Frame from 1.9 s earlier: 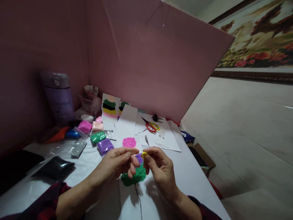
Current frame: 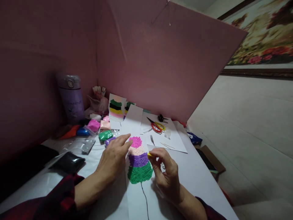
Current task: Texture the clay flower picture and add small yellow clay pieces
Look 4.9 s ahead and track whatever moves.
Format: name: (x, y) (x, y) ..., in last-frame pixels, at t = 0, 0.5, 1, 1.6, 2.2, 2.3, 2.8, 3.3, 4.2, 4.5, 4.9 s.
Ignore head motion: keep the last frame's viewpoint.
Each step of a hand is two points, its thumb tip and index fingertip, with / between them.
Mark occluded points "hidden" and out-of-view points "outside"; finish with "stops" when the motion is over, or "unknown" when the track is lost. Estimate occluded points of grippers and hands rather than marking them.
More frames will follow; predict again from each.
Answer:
small yellow clay piece: (149, 155) (149, 157) (146, 158) (141, 162) (138, 158) hidden hidden hidden hidden hidden hidden
bag of bright pink clay: (94, 125) (94, 125) (94, 125) (94, 125) (94, 125) (94, 125) (94, 125) (94, 125) (95, 119) stops
left hand: (126, 149)/(134, 145) (116, 130)/(121, 126) (145, 158)/(148, 158) (146, 159)/(144, 162) (141, 151)/(140, 160) (142, 152)/(141, 157) (128, 138)/(130, 140) (96, 131)/(102, 133) (99, 129)/(101, 130) (95, 129)/(96, 133) (94, 128)/(95, 131)
right hand: (153, 158)/(149, 156) (152, 159)/(148, 157) (148, 162)/(145, 157) (146, 166)/(142, 167) (147, 166)/(142, 164) (147, 166)/(141, 164) (147, 164)/(141, 165) (148, 162)/(142, 163) (146, 163)/(140, 166) stops

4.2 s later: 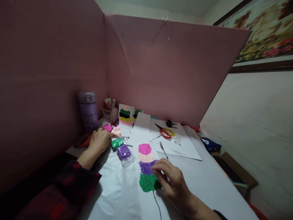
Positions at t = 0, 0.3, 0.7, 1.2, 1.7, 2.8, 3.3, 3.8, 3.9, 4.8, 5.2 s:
small yellow clay piece: hidden hidden hidden hidden (138, 155) hidden hidden hidden (149, 165) (150, 164) (147, 159)
left hand: (111, 137)/(113, 138) (108, 137)/(109, 140) (107, 136)/(108, 139) (127, 130)/(123, 140) (150, 154)/(141, 160) (154, 166)/(160, 169) (153, 165)/(155, 169) (153, 166)/(159, 165) (152, 166)/(158, 163) (153, 164)/(154, 162) (151, 155)/(152, 156)
right hand: (156, 170)/(151, 173) (156, 171)/(151, 174) (156, 172)/(150, 174) (156, 171)/(150, 173) (156, 171)/(151, 168) (163, 161)/(162, 163) (173, 147)/(172, 152) (177, 146)/(175, 149) (177, 147)/(175, 149) (176, 147)/(176, 149) (178, 144)/(177, 146)

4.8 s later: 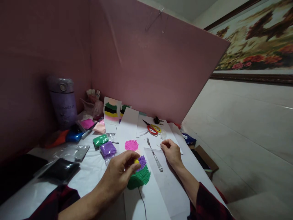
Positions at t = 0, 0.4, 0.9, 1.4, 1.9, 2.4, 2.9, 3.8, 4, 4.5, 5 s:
small yellow clay piece: (137, 162) (135, 157) (134, 157) (134, 155) (138, 158) (141, 165) (138, 158) (138, 156) (138, 155) (131, 147) (133, 151)
left hand: (140, 162)/(141, 160) (139, 153)/(140, 153) (137, 149)/(133, 159) (138, 149)/(137, 156) (141, 157)/(138, 157) (146, 167)/(141, 167) (141, 160)/(141, 157) (138, 158)/(143, 161) (134, 155)/(142, 154) (131, 148)/(133, 146) (136, 150)/(135, 153)
right hand: (162, 143)/(162, 145) (164, 141)/(163, 142) (164, 142)/(162, 142) (162, 140)/(162, 144) (150, 154)/(148, 157) (144, 167)/(144, 174) (139, 171)/(140, 162) (154, 173)/(136, 159) (156, 167)/(135, 155) (157, 153)/(135, 152) (155, 159)/(134, 150)

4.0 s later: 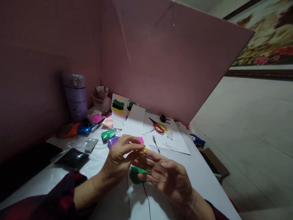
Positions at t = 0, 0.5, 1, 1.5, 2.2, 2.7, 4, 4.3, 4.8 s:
small yellow clay piece: (144, 151) (137, 143) (139, 147) (145, 156) (140, 145) (141, 148) (142, 149) (146, 155) (147, 157)
left hand: (140, 151)/(148, 150) (137, 143)/(139, 142) (141, 145)/(141, 149) (144, 156)/(148, 153) (142, 145)/(142, 146) (142, 146)/(142, 149) (141, 148)/(142, 152) (147, 153)/(146, 157) (150, 159)/(148, 164)
right hand: (162, 164)/(141, 150) (163, 150)/(141, 148) (161, 156)/(140, 146) (169, 146)/(135, 151) (173, 147)/(135, 148) (175, 150)/(143, 142) (176, 144)/(148, 142) (158, 164)/(147, 150) (154, 169)/(151, 148)

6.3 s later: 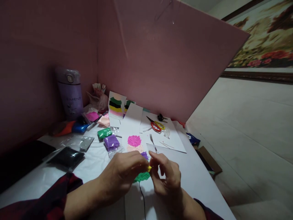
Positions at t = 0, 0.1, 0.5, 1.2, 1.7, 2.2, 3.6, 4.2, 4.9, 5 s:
small yellow clay piece: (149, 168) (145, 158) (142, 152) (145, 156) (137, 146) (137, 146) (148, 163) (146, 161) (141, 151) (144, 157)
left hand: (145, 164)/(147, 169) (144, 157)/(144, 162) (143, 152)/(143, 155) (147, 155)/(147, 160) (140, 144)/(138, 153) (140, 142)/(137, 151) (142, 160)/(144, 167) (142, 158)/(143, 163) (138, 153)/(141, 156) (139, 154)/(142, 159)
right hand: (151, 164)/(150, 152) (150, 164)/(151, 151) (152, 165)/(148, 151) (160, 162)/(140, 154) (163, 148)/(144, 158) (156, 149)/(156, 160) (149, 154)/(150, 166) (155, 147)/(144, 153) (159, 146)/(147, 152) (159, 146)/(146, 152)

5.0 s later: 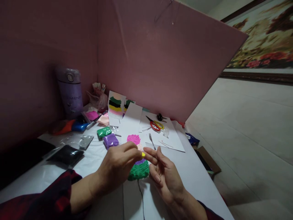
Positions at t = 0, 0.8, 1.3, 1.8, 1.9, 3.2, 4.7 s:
small yellow clay piece: (143, 155) (139, 147) (145, 157) (135, 143) (131, 137) (140, 149) (137, 146)
left hand: (138, 152)/(141, 156) (135, 146)/(138, 147) (140, 154)/(143, 157) (131, 142)/(132, 143) (129, 138)/(130, 140) (135, 146)/(139, 150) (139, 145)/(138, 149)
right hand: (157, 144)/(145, 150) (163, 143)/(134, 153) (164, 144)/(129, 158) (175, 144)/(143, 141) (177, 144)/(145, 139) (178, 141)/(149, 138) (164, 147)/(152, 138)

